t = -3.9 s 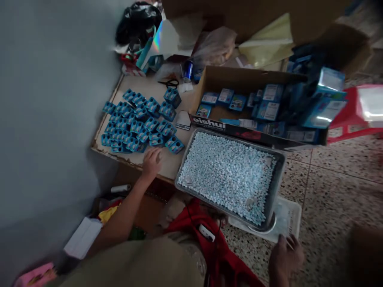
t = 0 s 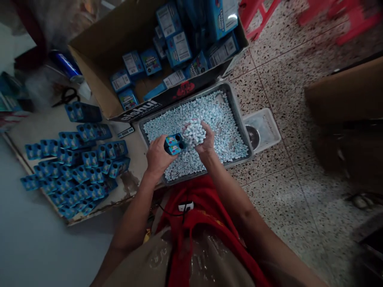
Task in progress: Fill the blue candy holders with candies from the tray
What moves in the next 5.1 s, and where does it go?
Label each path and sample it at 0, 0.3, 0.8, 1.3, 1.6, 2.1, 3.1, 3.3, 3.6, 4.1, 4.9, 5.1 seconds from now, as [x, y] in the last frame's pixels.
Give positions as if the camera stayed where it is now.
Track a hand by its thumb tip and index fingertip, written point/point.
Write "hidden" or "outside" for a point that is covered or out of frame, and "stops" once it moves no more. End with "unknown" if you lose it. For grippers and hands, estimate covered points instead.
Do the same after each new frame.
pair of blue candy holders: [175, 144] [174, 145] [176, 138] [170, 135] [166, 145] [170, 143] [170, 139] [169, 142] [165, 146] [176, 145] [166, 143] [165, 146]
left hand: [175, 153]/[169, 139] [178, 152]/[172, 137] [182, 144]/[176, 130] [178, 145]/[167, 128] [171, 154]/[161, 136] [171, 151]/[166, 137] [179, 150]/[167, 132] [176, 151]/[163, 133] [173, 156]/[160, 139] [179, 153]/[173, 137] [174, 157]/[162, 137] [175, 160]/[163, 139]
right hand: [202, 120]/[193, 124] [200, 123]/[188, 127] [204, 125]/[186, 126] [197, 138]/[187, 138] [207, 113]/[209, 112] [197, 119]/[195, 121] [194, 148]/[195, 143] [180, 157]/[183, 142] [190, 132]/[194, 126] [191, 134]/[179, 135] [188, 145]/[193, 134] [189, 142]/[194, 131]

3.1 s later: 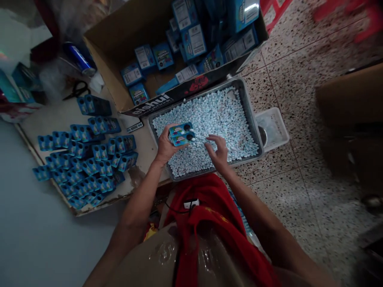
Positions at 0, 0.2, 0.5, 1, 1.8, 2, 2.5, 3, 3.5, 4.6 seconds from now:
pair of blue candy holders: [181, 134] [179, 137] [175, 141] [185, 139] [177, 139] [178, 142] [175, 145] [187, 141] [184, 146] [139, 140]
left hand: [189, 145]/[177, 127] [186, 146]/[174, 128] [183, 151]/[170, 134] [188, 148]/[184, 132] [184, 152]/[172, 131] [185, 154]/[173, 134] [178, 152]/[165, 138] [187, 150]/[180, 135] [187, 156]/[174, 139] [143, 146]/[127, 145]
right hand: [204, 144]/[204, 139] [188, 153]/[192, 138] [199, 129]/[203, 122] [206, 128]/[192, 129] [197, 141]/[202, 130] [197, 138]/[202, 127] [197, 131]/[199, 131] [189, 124]/[193, 137] [201, 133]/[204, 136] [200, 105]/[201, 103]

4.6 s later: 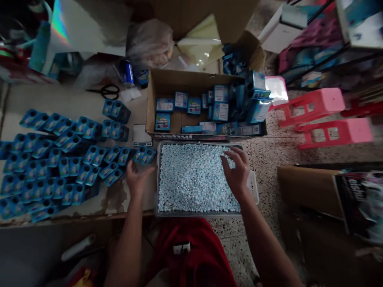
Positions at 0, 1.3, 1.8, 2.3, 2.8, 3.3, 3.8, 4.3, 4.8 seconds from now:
blue candy holder: [181, 100] [185, 115] [199, 151] [213, 172] [215, 224] [201, 200] [173, 164] [199, 168] [193, 172]
blue candy holder: [221, 112] [209, 138] [215, 176] [208, 182] [212, 228] [201, 208] [175, 173] [201, 178] [195, 182]
left hand: [151, 166]/[135, 158] [192, 123]/[182, 115] [212, 149]/[205, 146] [210, 193]/[215, 164] unknown
right hand: [224, 156]/[223, 155] [215, 154]/[213, 128] [229, 185]/[212, 161] [229, 199]/[224, 166] [220, 231]/[207, 213] [205, 212]/[199, 190] [197, 158]/[194, 151] [212, 156]/[204, 158] unknown

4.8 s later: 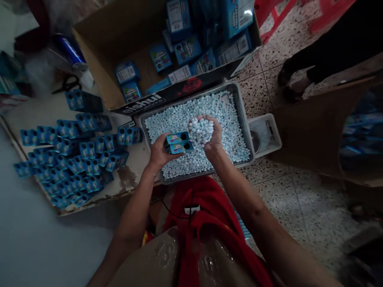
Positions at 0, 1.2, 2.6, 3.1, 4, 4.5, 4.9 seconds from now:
blue candy holder: [178, 139] [176, 135] [166, 136] [174, 135] [167, 128] [160, 139] [173, 135]
blue candy holder: [180, 147] [180, 143] [169, 145] [176, 144] [171, 137] [164, 148] [176, 144]
left hand: [185, 154]/[173, 137] [185, 147]/[174, 132] [169, 150]/[163, 134] [184, 147]/[178, 132] [180, 144]/[168, 126] [172, 157]/[160, 138] [181, 151]/[170, 134]

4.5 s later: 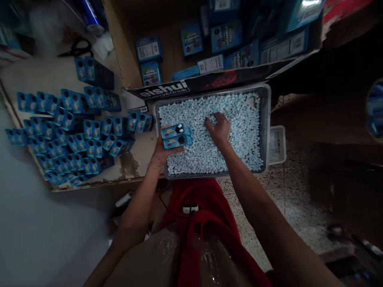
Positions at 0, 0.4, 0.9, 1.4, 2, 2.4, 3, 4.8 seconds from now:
blue candy holder: [175, 131] [191, 128] [196, 133] [201, 128] [163, 141] [125, 152] [124, 140] [124, 140]
blue candy holder: [178, 141] [192, 139] [197, 143] [201, 138] [166, 152] [131, 154] [134, 140] [134, 140]
blue candy holder: [148, 49] [148, 49] [148, 49] [148, 49] [148, 49] [148, 49] [148, 49] [211, 146]
blue candy holder: [191, 39] [191, 39] [191, 39] [191, 39] [191, 39] [191, 39] [191, 39] [225, 142]
left hand: [186, 152]/[174, 129] [195, 147]/[187, 127] [199, 147]/[191, 126] [205, 143]/[198, 125] [174, 154]/[158, 138] [141, 148]/[126, 150] [123, 74]/[113, 63] [205, 134]/[209, 141]
right hand: [208, 116]/[211, 117] [232, 119]/[217, 125] [245, 126]/[233, 124] [227, 135]/[227, 137] [230, 147]/[233, 146] [221, 136]/[224, 136] [192, 43]/[188, 34] [216, 156]/[228, 135]

